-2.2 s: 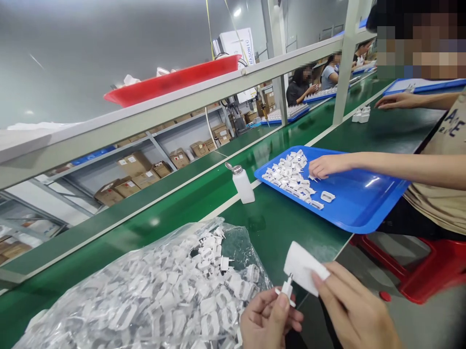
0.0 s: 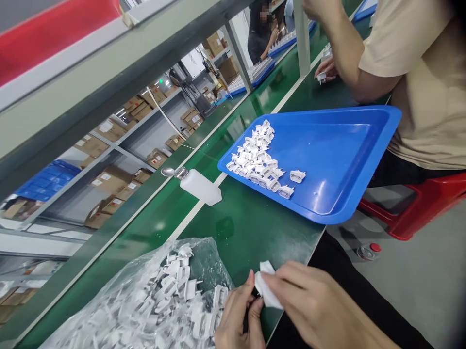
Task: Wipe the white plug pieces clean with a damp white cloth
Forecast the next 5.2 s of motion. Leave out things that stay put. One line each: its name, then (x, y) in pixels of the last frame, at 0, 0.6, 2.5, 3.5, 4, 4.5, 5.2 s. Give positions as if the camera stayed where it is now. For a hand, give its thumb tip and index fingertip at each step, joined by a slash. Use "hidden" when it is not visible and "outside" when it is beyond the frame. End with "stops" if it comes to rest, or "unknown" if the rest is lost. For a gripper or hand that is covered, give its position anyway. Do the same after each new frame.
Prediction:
folded white cloth: (269, 285) (289, 280) hidden hidden hidden hidden outside
left hand: (255, 293)/(253, 274) (255, 295)/(254, 275) outside/(177, 325) unknown
right hand: (280, 285)/(267, 287) (290, 263)/(278, 234) unknown

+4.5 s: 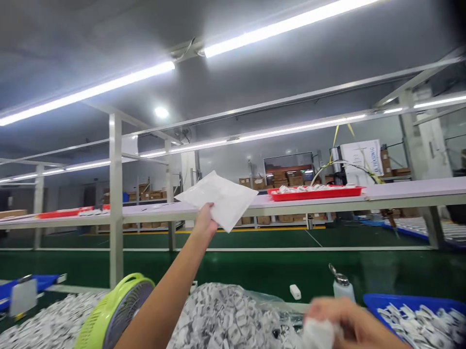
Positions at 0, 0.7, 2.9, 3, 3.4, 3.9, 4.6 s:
folded white cloth: (318, 334) (281, 196) hidden hidden hidden hidden hidden
plastic pack of white wipes: (217, 199) (240, 200) (256, 196) stops
left hand: (215, 198)/(216, 197) (251, 209)/(250, 205) outside outside outside (375, 332)/(338, 302) outside
right hand: (310, 317)/(307, 310) (277, 199)/(279, 195) outside outside outside outside outside

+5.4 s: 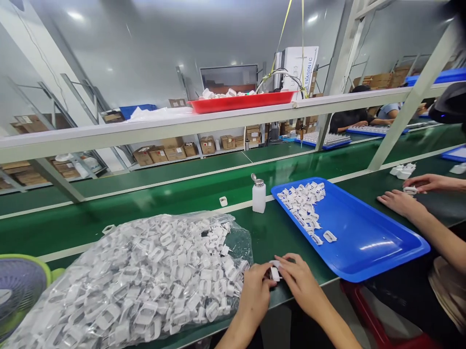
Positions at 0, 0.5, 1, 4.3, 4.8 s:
white two-pin plug piece: (275, 274) (287, 295) (278, 291) (287, 289) (334, 241)
folded white cloth: (277, 264) (300, 295) (311, 290) (305, 301) hidden
left hand: (267, 284)/(277, 267) (292, 308)/(285, 283) (282, 296)/(279, 288) (289, 301)/(287, 284) (335, 251)/(341, 234)
right hand: (281, 269)/(273, 264) (300, 297)/(280, 289) (315, 308)/(305, 286) (323, 325)/(305, 296) unknown

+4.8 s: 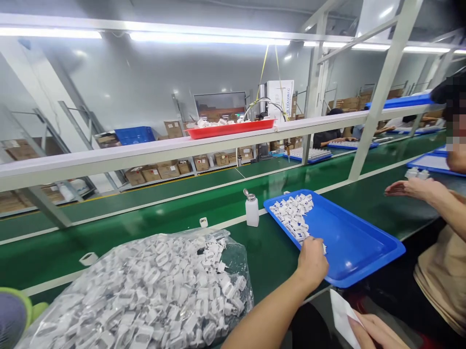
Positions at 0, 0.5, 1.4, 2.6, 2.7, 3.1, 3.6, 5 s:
folded white cloth: hidden hidden (289, 220) (286, 219) (286, 219) (291, 215) (273, 244) (273, 255)
white dispenser bottle with metal cap: (252, 210) (253, 207) (271, 203) (270, 200) (269, 201) (266, 206) (256, 206) (255, 211)
left hand: (323, 257)/(327, 241) (258, 210)/(249, 207) (261, 207)/(273, 200) (261, 202)/(273, 198) (260, 205)/(272, 200) (261, 210)/(262, 207) (261, 204)/(251, 199) unknown

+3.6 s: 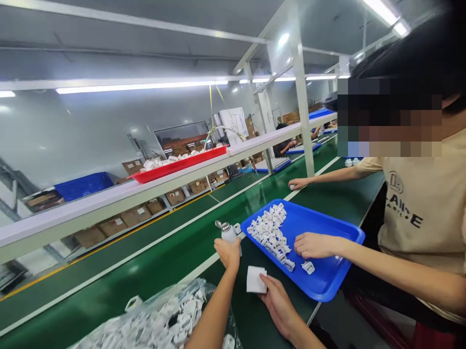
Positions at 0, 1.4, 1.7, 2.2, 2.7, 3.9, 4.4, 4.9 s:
folded white cloth: (256, 279) (259, 293) (259, 294) (260, 293) (259, 290) (260, 329) (277, 334) outside
white two-pin plug piece: hidden hidden hidden hidden (247, 330) (261, 342) outside outside
right hand: (259, 271)/(256, 275) (259, 286)/(258, 283) (260, 286)/(258, 283) (261, 286)/(259, 285) (260, 285)/(259, 287) (267, 345)/(250, 333) (279, 337)/(279, 339) outside

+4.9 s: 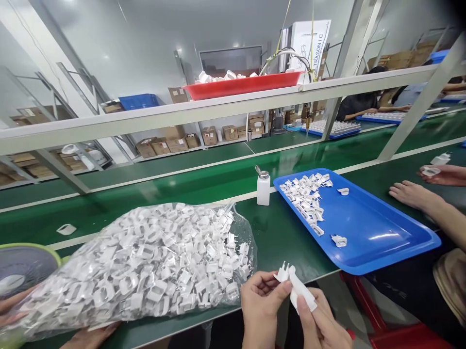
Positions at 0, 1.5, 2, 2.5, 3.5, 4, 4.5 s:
folded white cloth: (301, 290) (295, 289) (291, 284) (295, 298) (308, 288) (310, 301) (310, 292)
white two-pin plug piece: (282, 275) (279, 292) (278, 288) (275, 276) (282, 281) (291, 292) (292, 294)
left hand: (291, 280)/(283, 275) (280, 293)/(278, 293) (279, 289)/(277, 286) (283, 284)/(273, 271) (283, 290)/(282, 275) (303, 314)/(288, 288) (303, 314)/(294, 292)
right hand: (297, 302)/(290, 284) (297, 300)/(281, 299) (293, 299)/(278, 300) (294, 301)/(281, 298) (311, 299)/(297, 283) (308, 311)/(295, 306) (309, 298)/(297, 292)

